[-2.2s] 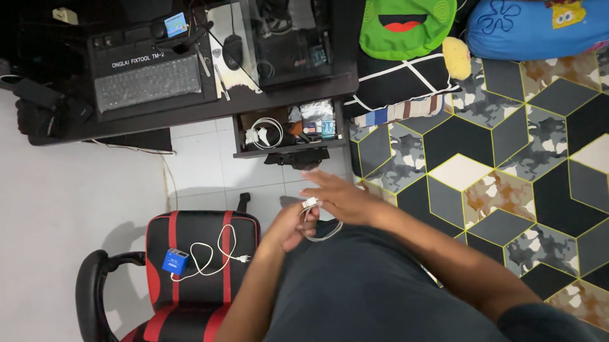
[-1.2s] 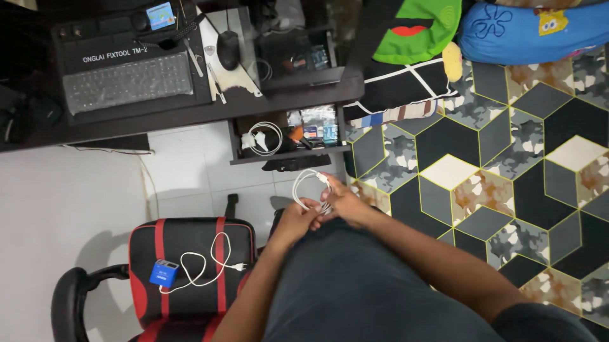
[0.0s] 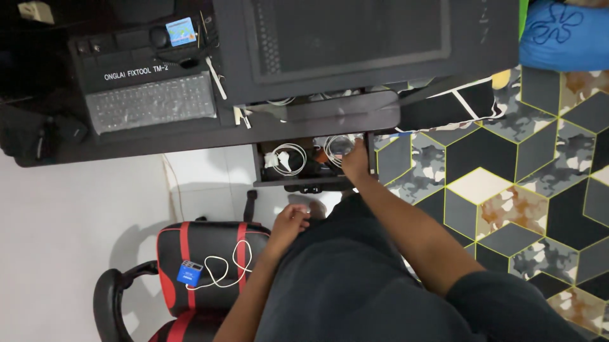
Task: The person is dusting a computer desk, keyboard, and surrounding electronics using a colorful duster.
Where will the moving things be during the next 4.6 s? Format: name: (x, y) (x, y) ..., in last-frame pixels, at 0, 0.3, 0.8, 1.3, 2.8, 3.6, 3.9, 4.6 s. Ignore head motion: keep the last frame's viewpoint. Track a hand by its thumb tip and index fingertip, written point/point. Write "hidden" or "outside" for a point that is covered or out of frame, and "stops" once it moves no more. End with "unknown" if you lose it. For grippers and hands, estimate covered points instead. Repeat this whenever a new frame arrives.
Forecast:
dark desk drawer: (314, 163) (314, 163) (314, 163) (314, 163) (311, 149) (290, 156) (290, 156) hidden
left hand: (302, 211)/(305, 209) (302, 205)/(306, 204) (297, 208)/(300, 208) (292, 209)/(294, 206) (299, 206)/(301, 204) (255, 270)/(259, 268) (251, 279)/(255, 277) outside
right hand: (349, 153)/(356, 140) (350, 155)/(356, 135) (351, 145)/(355, 139) (355, 166)/(354, 145) (343, 149)/(340, 151) (345, 118)/(338, 124) (334, 126)/(323, 130) (233, 287)/(234, 286)

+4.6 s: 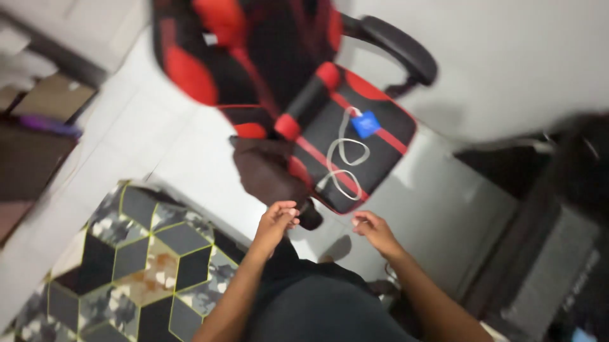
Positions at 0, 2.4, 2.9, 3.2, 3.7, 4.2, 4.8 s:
right hand: (356, 224)/(352, 217) outside outside outside outside outside unknown

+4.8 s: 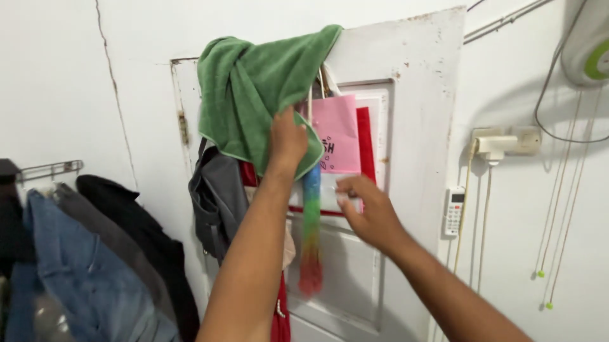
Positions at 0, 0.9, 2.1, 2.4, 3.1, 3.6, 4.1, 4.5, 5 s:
green towel: (259, 100) (208, 83) hidden hidden hidden hidden hidden hidden hidden
rainbow feather duster: (311, 223) (317, 194) hidden hidden hidden hidden hidden hidden outside
left hand: (303, 125)/(292, 106) (288, 86)/(292, 66) unknown
right hand: (343, 200)/(342, 189) (319, 109)/(325, 108) unknown

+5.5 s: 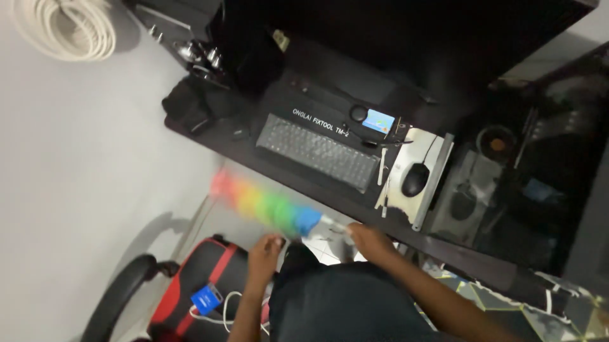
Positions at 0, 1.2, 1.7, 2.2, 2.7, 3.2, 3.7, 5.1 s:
rainbow feather duster: (271, 206) (404, 223) (385, 195) (384, 166) (406, 209) (366, 204) (360, 208) (328, 152)
black smartwatch: (371, 143) (368, 134) (357, 148) (286, 155) (330, 119) (318, 106) stops
plastic-covered black keyboard: (317, 153) (317, 153) (317, 153) (317, 153) (317, 153) (317, 153) (308, 145) (193, 282)
left hand: (277, 241)/(276, 237) (367, 139)/(377, 133) (349, 152)/(354, 147) (271, 157)/(277, 154) (328, 119)/(331, 115) (287, 107)/(281, 96) (274, 122)/(265, 122) (150, 318)/(141, 316)
right hand: (352, 235)/(350, 234) (398, 326)/(402, 324) (393, 292)/(397, 291) (390, 267)/(392, 267) (383, 316)/(391, 316) (367, 305)/(373, 305) (365, 307)/(371, 307) (379, 209)/(379, 214)

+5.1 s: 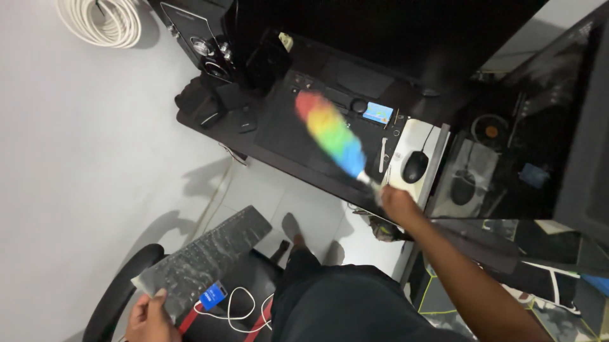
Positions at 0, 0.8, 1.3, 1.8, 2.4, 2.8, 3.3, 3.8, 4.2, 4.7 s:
rainbow feather duster: (334, 138) (290, 196) (312, 117) (317, 146) (354, 157) (348, 184) (360, 170) (348, 290) (351, 160) (354, 235)
plastic-covered black keyboard: (205, 259) (218, 246) (211, 228) (202, 219) (219, 218) (234, 208) (242, 140) (236, 98) (249, 103) (245, 90)
left hand: (162, 293)/(153, 291) (179, 271)/(172, 267) (173, 248)/(166, 244) (167, 235)/(159, 230) (177, 232)/(169, 227) (189, 217)/(180, 209) (199, 134)/(194, 122) (213, 89)/(217, 77) (227, 88)/(232, 77) (218, 75)/(220, 65)
right hand: (384, 191)/(384, 197) (371, 202)/(368, 203) (367, 166)/(363, 173) (375, 196)/(377, 199) (398, 229)/(396, 229) (400, 257)/(396, 256) (375, 256)/(377, 253) outside (327, 245)/(328, 249) (315, 325)/(319, 330)

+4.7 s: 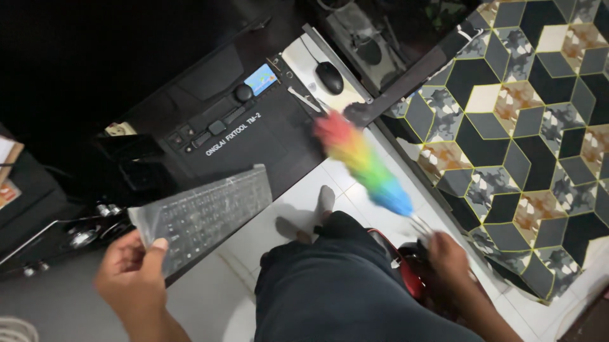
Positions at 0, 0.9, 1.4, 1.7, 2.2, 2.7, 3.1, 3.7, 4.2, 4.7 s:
rainbow feather duster: (366, 167) (437, 167) (327, 207) (312, 212) (242, 158) (228, 167) (254, 187) (267, 230) (267, 187) (269, 168)
plastic-covered black keyboard: (205, 218) (224, 214) (241, 281) (255, 337) (269, 336) outside outside outside (268, 330) (267, 312)
left hand: (160, 241)/(147, 234) (181, 250)/(165, 246) outside outside outside outside outside outside outside outside
right hand: (431, 239)/(434, 237) (484, 233)/(488, 235) (403, 181)/(400, 178) (380, 170)/(376, 169) (335, 151)/(333, 149) (307, 137)/(309, 137) (337, 158)/(342, 154) (335, 181)/(336, 182) (350, 157)/(352, 158) (355, 149)/(352, 148)

